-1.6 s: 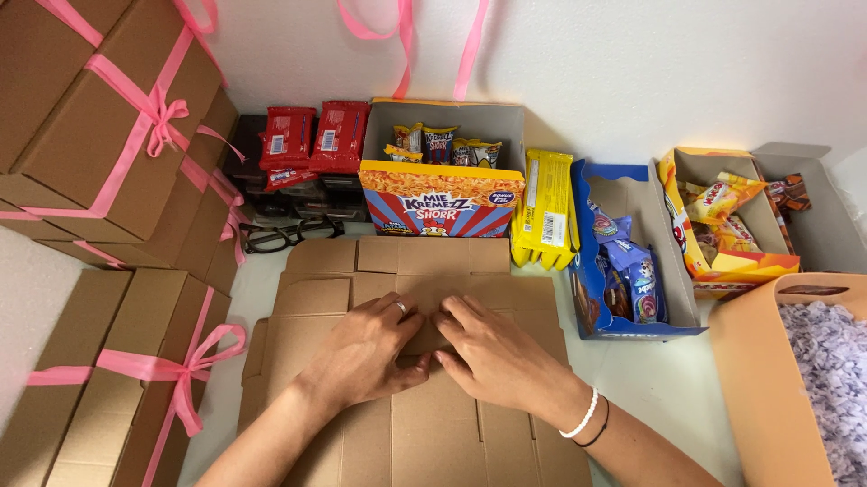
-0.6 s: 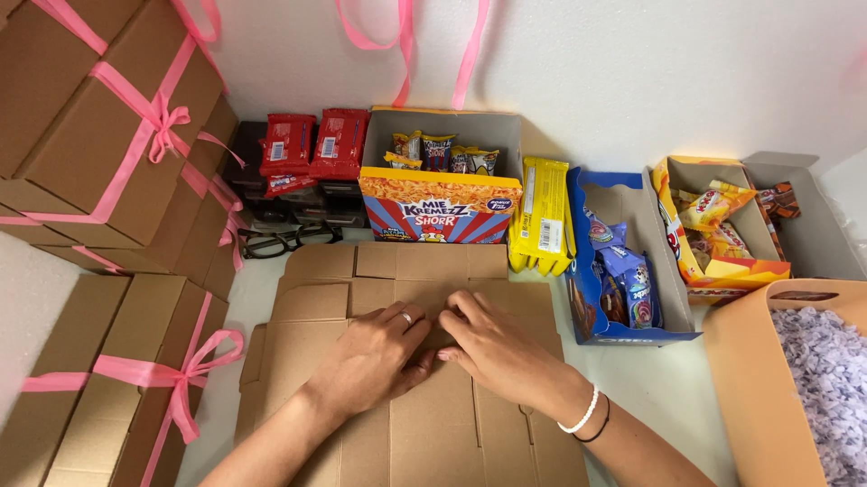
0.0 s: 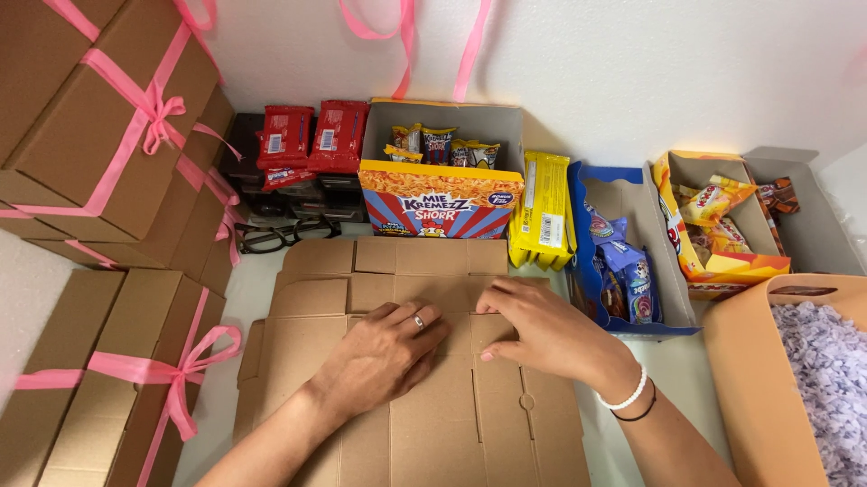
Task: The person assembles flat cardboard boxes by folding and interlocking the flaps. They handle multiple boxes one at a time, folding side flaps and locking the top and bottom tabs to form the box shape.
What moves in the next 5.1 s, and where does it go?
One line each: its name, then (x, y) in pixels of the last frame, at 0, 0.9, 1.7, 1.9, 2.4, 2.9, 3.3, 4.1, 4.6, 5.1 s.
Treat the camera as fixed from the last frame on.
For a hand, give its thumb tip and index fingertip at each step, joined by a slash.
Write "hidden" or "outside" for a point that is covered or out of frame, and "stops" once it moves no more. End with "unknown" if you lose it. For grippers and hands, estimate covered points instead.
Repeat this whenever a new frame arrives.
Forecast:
left hand: (434, 354)/(443, 334) (439, 352)/(441, 313) (451, 358)/(439, 322) (445, 353)/(432, 336) (380, 365)/(373, 314) (391, 371)/(410, 295) (416, 356)/(404, 347) (404, 360)/(412, 342) (403, 353)/(416, 328) (406, 344)/(402, 332)
right hand: (485, 358)/(487, 323) (446, 338)/(449, 318) (452, 366)/(456, 318) (445, 360)/(453, 338) (449, 354)/(452, 339) (449, 353)/(462, 345) (447, 359)/(451, 339) (441, 353)/(461, 356) (432, 356)/(433, 343) (429, 356)/(439, 343)

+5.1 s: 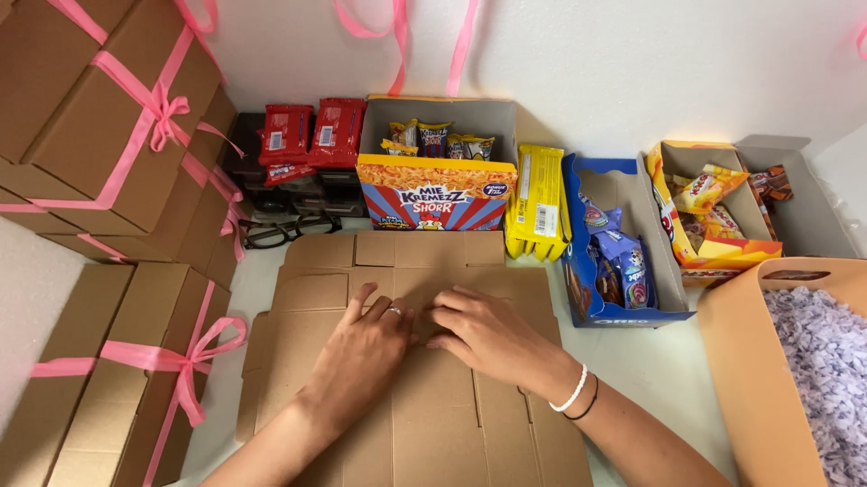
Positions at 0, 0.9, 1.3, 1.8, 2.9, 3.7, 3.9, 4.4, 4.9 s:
left hand: (407, 332)/(403, 321) (414, 345)/(407, 323) (408, 339)/(423, 316) (418, 352)/(422, 329) (420, 342)/(403, 313) (426, 355)/(413, 309) (415, 349)/(414, 299) (382, 350)/(401, 333) (402, 348)/(401, 310)
right hand: (429, 344)/(439, 331) (448, 343)/(446, 329) (458, 340)/(446, 333) (451, 340)/(452, 325) (452, 326)/(444, 318) (439, 355)/(447, 311) (441, 353)/(445, 309) (440, 355)/(429, 322) (469, 359)/(472, 310)

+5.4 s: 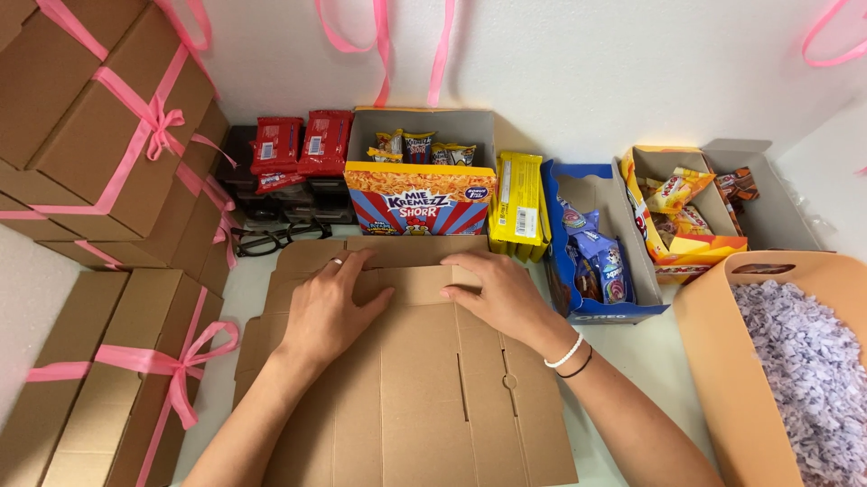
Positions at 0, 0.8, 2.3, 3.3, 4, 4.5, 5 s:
left hand: (386, 295)/(372, 255) (390, 294)/(379, 280) (406, 311)/(405, 275) (396, 296)/(388, 300) (397, 302)/(391, 303) (408, 297)/(393, 289) (409, 318)/(395, 273)
right hand: (447, 291)/(440, 266) (433, 300)/(432, 253) (435, 306)/(429, 275) (444, 293)/(449, 240) (436, 306)/(431, 292) (438, 299)/(433, 290) (433, 310)/(429, 265)

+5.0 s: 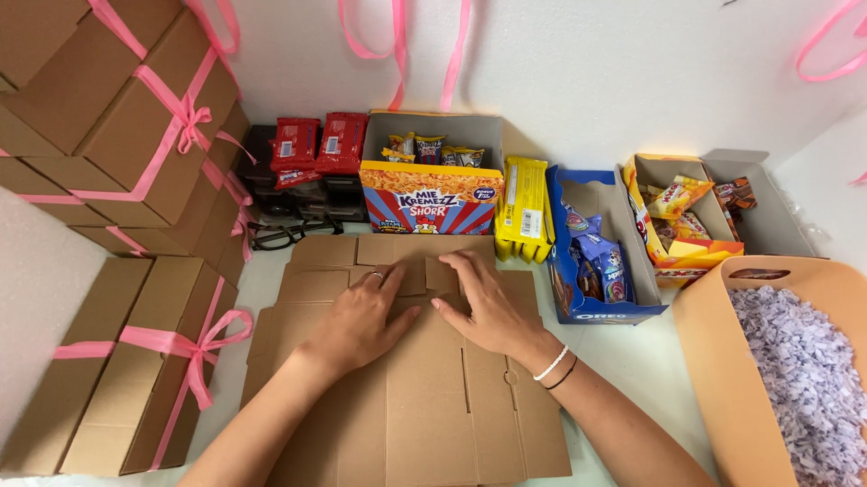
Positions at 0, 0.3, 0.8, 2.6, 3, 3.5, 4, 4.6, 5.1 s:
flat brown cardboard box blank: (412, 379) (413, 379) (413, 379) (410, 391) (425, 335) (377, 258) (368, 295) (414, 314) (415, 362)
left hand: (416, 310)/(404, 267) (411, 300)/(389, 251) (374, 294)/(371, 240) outside/(449, 477) (395, 379)/(409, 367) (142, 166)/(151, 144) (227, 272)/(195, 222) (260, 394)/(211, 315) (309, 446)/(295, 431)
right hand: (439, 303)/(437, 260) (463, 296)/(472, 250) (476, 289)/(482, 246) (477, 285)/(455, 284) (536, 225)/(489, 237) (590, 252)/(502, 224) (510, 283)/(490, 227) (558, 260)/(552, 194) (463, 263)/(445, 240)

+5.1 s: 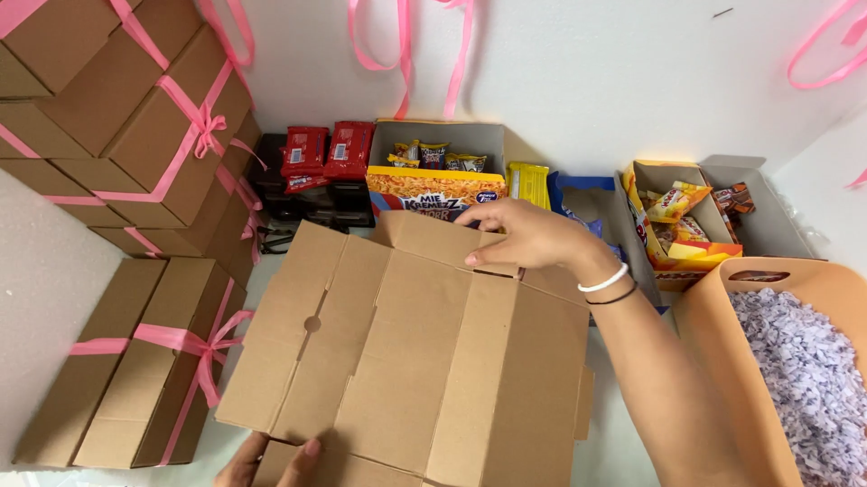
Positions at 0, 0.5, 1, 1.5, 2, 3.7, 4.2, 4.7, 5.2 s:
flat brown cardboard box blank: (420, 358) (418, 368) (421, 368) (423, 366) (425, 369) (421, 362) (431, 373) (389, 365) (433, 387)
left hand: (316, 441)/(302, 427) (310, 454)/outside (340, 370)/(309, 343) (341, 371)/(300, 329) (413, 305)/(406, 259) unknown
right hand: (467, 261)/(450, 239) (445, 287)/(429, 258) (433, 304)/(420, 289) (446, 300)/(435, 270) (467, 303)/(467, 258) (459, 292)/(456, 259) (457, 281)/(454, 265) (479, 271)/(484, 271) (655, 418)/(614, 333)

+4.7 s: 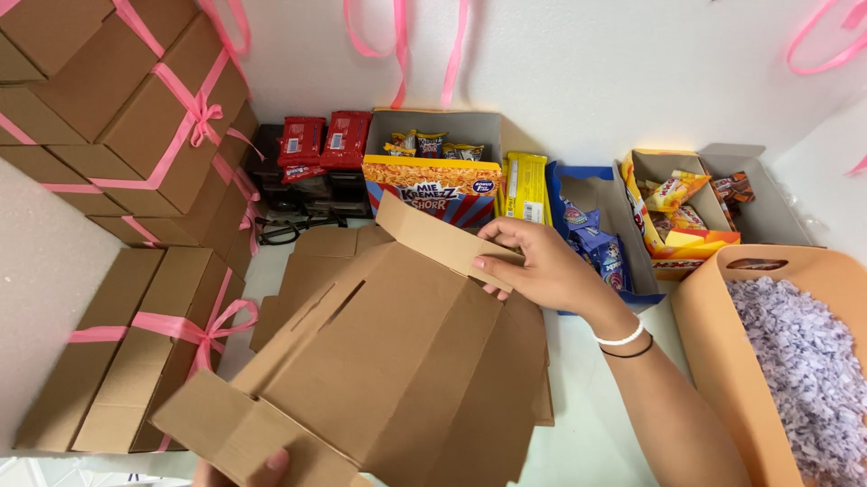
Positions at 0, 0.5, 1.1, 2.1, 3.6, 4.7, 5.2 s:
flat brown cardboard box blank: (386, 354) (428, 375) (434, 365) (431, 381) (426, 352) (422, 341) (423, 343)
left hand: (278, 451)/(246, 411) (244, 396)/(280, 326) (319, 345)/(312, 289) (386, 318)/(371, 249) (367, 265)/(351, 240) (393, 269)/(372, 282) (395, 275)/(391, 259)
right hand: (476, 261)/(480, 261) (647, 403)/(609, 320) (558, 388)/(554, 334) (469, 323)/(470, 250) (487, 257)/(472, 234) (479, 281)/(480, 284) (460, 284)/(459, 265)

